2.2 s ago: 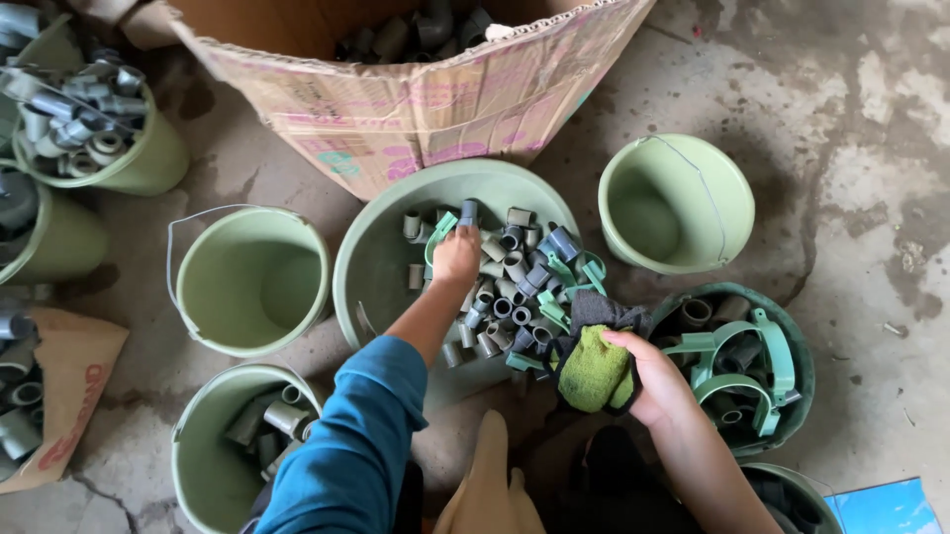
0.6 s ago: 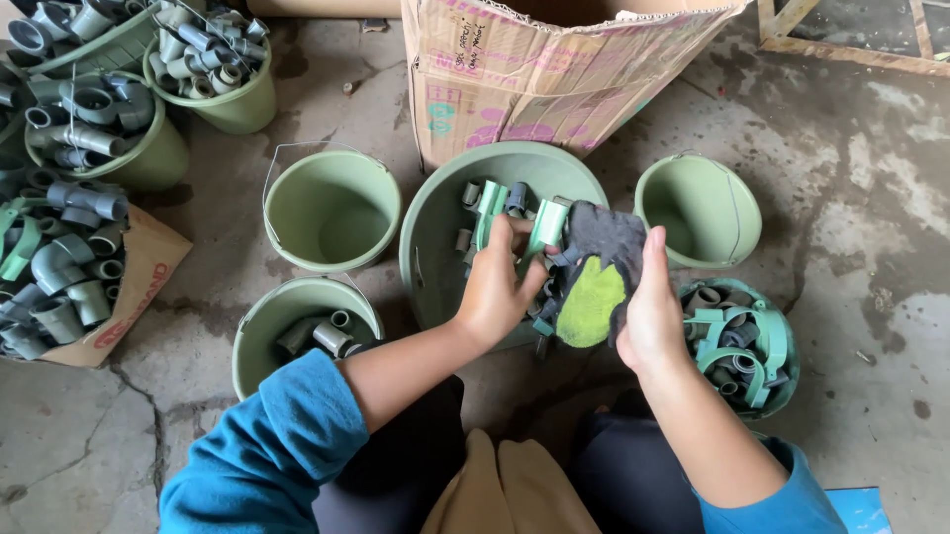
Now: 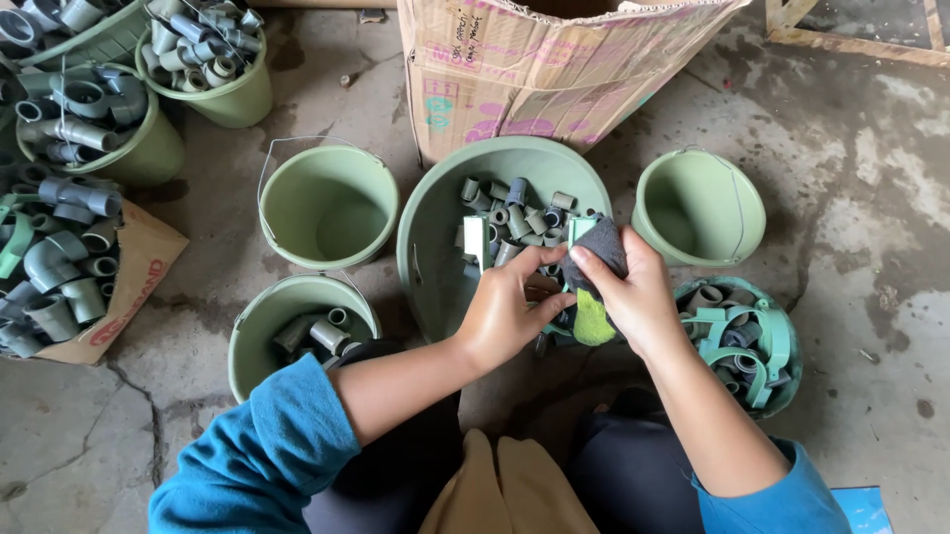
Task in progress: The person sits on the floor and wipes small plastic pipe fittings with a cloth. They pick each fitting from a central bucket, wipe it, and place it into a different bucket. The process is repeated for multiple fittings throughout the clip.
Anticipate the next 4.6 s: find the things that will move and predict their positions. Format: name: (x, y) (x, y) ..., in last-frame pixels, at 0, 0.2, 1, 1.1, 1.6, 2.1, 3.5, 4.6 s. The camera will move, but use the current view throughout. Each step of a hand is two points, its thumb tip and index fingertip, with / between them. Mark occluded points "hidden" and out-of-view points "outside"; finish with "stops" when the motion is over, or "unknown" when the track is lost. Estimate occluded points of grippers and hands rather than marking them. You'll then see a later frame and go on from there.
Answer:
grey and lime-green cloth: (595, 282) (606, 285) (604, 282) (593, 280) (581, 318) (582, 346) (566, 347) (607, 331)
mint-green curved pipe clamp: (520, 260) (526, 262) (559, 233) (561, 232) (552, 266) (532, 320) (516, 285) (546, 242)
left hand: (572, 297)/(563, 251) (572, 304)/(574, 258) (558, 271)/(552, 216) (558, 269)/(553, 211) (568, 286)/(568, 218) (562, 288)/(549, 277) (477, 196)/(502, 222) (497, 215)/(500, 215)
right hand: (570, 244)/(581, 243) (570, 252)/(581, 247) (582, 253)/(594, 245) (575, 247)/(585, 222) (543, 294)/(554, 281) (538, 329)/(542, 316) (520, 347)/(518, 315) (566, 311)/(570, 309)

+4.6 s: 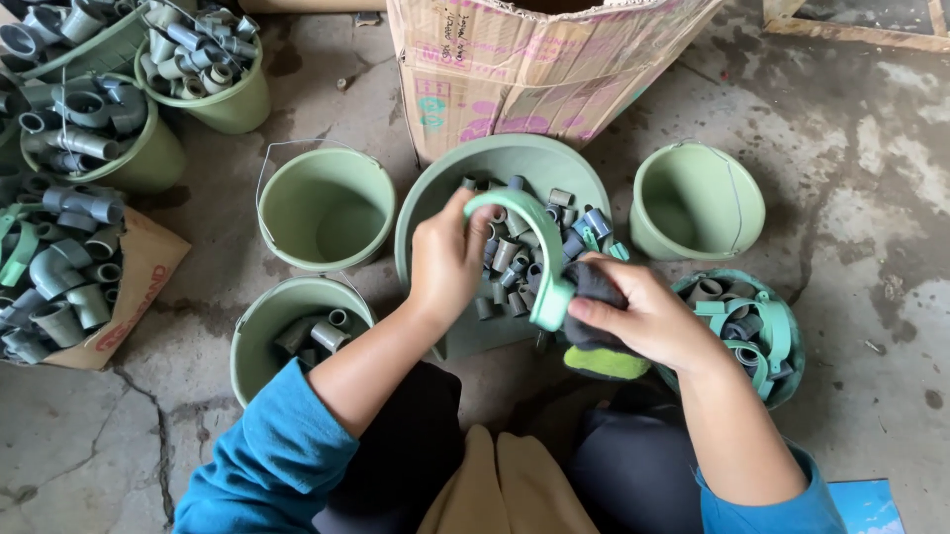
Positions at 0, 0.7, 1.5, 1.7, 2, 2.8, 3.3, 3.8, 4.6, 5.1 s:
grey and lime-green cloth: (598, 323) (555, 279) (577, 273) (581, 312) (587, 259) (623, 291) (594, 261) (597, 270) (584, 289) (582, 282)
mint-green curved pipe clamp: (537, 237) (526, 293) (544, 252) (545, 246) (519, 260) (575, 279) (598, 353) (554, 331) (561, 325) (569, 318)
left hand: (488, 212)/(491, 211) (529, 289)/(534, 323) (548, 289)/(560, 276) (547, 286)/(557, 251) (546, 284)/(561, 254) (569, 327)/(587, 303) (585, 379)/(605, 365) (544, 265)/(579, 260) (540, 248)/(579, 236) (547, 256)/(586, 237)
right hand: (557, 304)/(561, 303) (547, 287)/(545, 271) (569, 256)/(563, 235) (572, 277)/(566, 268) (590, 246)/(614, 181) (652, 231)/(643, 218) (588, 239)/(611, 200) (584, 250)/(634, 208) (556, 254)/(612, 216) (566, 250)/(604, 222)

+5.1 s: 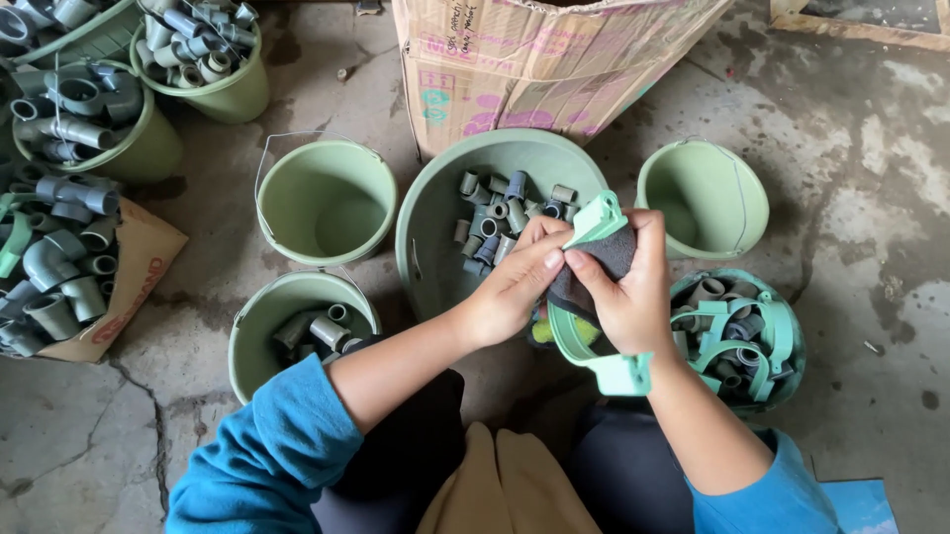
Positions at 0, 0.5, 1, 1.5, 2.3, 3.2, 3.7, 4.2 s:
grey and lime-green cloth: (589, 282) (581, 327) (569, 371) (567, 361) (556, 333) (390, 287) (322, 348) (343, 335)
mint-green curved pipe clamp: (576, 319) (557, 332) (549, 326) (549, 336) (508, 293) (339, 306) (293, 381) (314, 369)
left hand: (554, 255)/(594, 236) (567, 260)/(552, 270) (562, 306)/(577, 280) (569, 288)/(570, 291) (511, 253)/(517, 238) (293, 298)/(308, 284) (272, 396)/(287, 397) (280, 370)/(280, 367)
right hand: (573, 249)/(613, 221) (536, 307)/(568, 255) (546, 299)/(542, 275) (551, 280)/(553, 263) (533, 327)/(536, 257) (374, 285)/(370, 211) (269, 344)/(283, 323) (298, 329)/(313, 309)

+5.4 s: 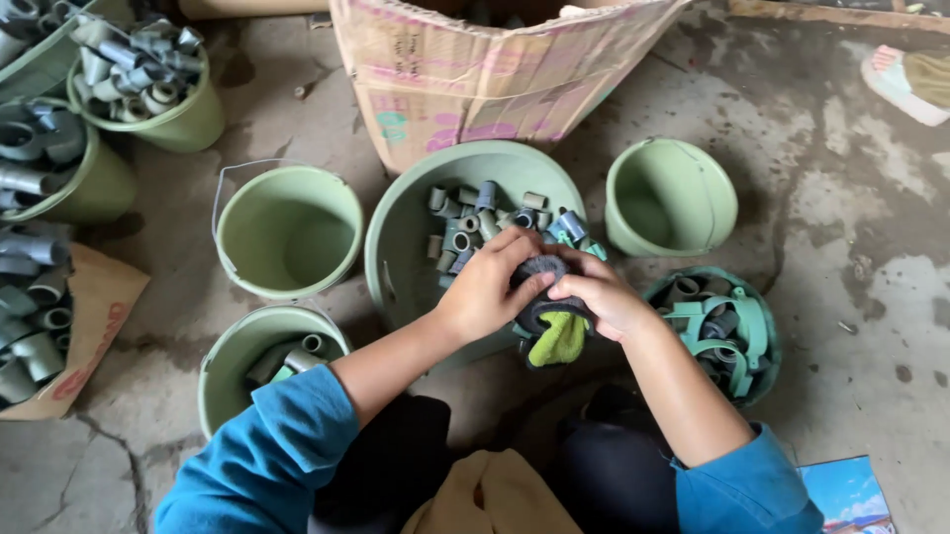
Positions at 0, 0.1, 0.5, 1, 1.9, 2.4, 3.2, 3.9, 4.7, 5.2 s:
grey and lime-green cloth: (548, 309) (558, 297) (549, 291) (530, 290) (571, 280) (565, 285) (563, 288) (530, 313) (543, 328) (521, 327)
left hand: (551, 276)/(544, 261) (557, 269)/(546, 257) (559, 295)/(541, 266) (528, 272)/(515, 241) (535, 293)/(515, 244) (443, 216)/(454, 199) (440, 221)/(440, 217) (511, 319)/(520, 294) (538, 326)/(516, 321) (491, 282)/(488, 333)
right hand: (548, 298)/(533, 258) (548, 290)/(540, 263) (568, 275)/(556, 270) (541, 307)/(534, 278) (592, 238)/(560, 255) (573, 252)/(560, 275) (569, 253)/(569, 272) (539, 271)/(536, 230) (549, 284)/(541, 282) (522, 320)/(529, 292)

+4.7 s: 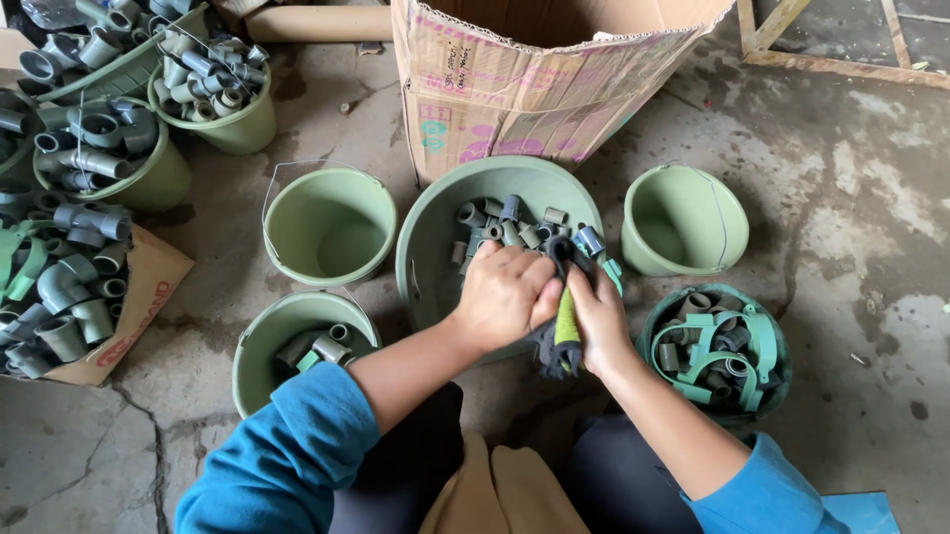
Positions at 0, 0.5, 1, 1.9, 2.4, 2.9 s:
grey and lime-green cloth: (561, 307) (543, 295) (583, 352) (592, 271) (580, 306) (567, 296)
small grey pipe fitting: hidden hidden (553, 321) (542, 266) (544, 286) (542, 299)
left hand: (560, 288)/(539, 289) (518, 257)/(511, 308) (551, 345)/(540, 306) (540, 289)/(542, 252) (572, 309)/(556, 267) (543, 262)/(538, 310)
right hand: (569, 266)/(561, 267) (545, 286)/(552, 267) (584, 264)/(569, 273) (631, 233)/(599, 228) (581, 268)/(591, 254) (557, 295)/(573, 265)

